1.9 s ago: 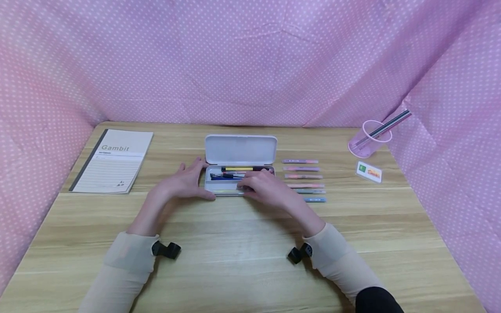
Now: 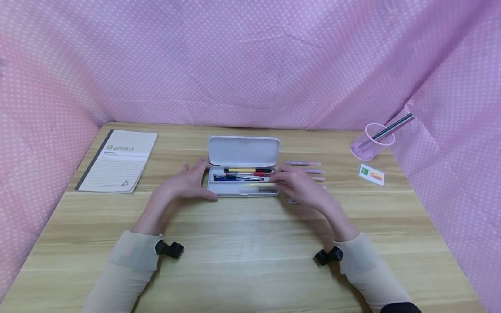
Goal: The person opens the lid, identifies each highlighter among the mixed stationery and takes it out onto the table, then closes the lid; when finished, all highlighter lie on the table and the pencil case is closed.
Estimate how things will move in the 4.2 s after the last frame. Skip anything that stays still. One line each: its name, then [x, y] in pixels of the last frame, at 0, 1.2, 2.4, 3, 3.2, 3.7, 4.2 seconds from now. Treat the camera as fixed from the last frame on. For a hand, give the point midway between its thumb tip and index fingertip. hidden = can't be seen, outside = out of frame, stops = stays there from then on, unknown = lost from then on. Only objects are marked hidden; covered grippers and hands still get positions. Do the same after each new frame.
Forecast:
pale yellow highlighter: [259, 184] [306, 208] stops
right hand: [271, 186] [320, 209] [322, 211] [323, 209] [323, 209] [323, 209] [311, 195]

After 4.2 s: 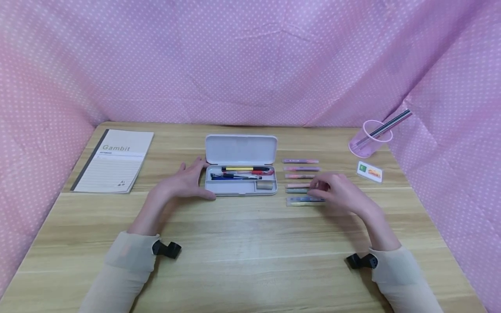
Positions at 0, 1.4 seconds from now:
right hand: [309, 193] [270, 146]

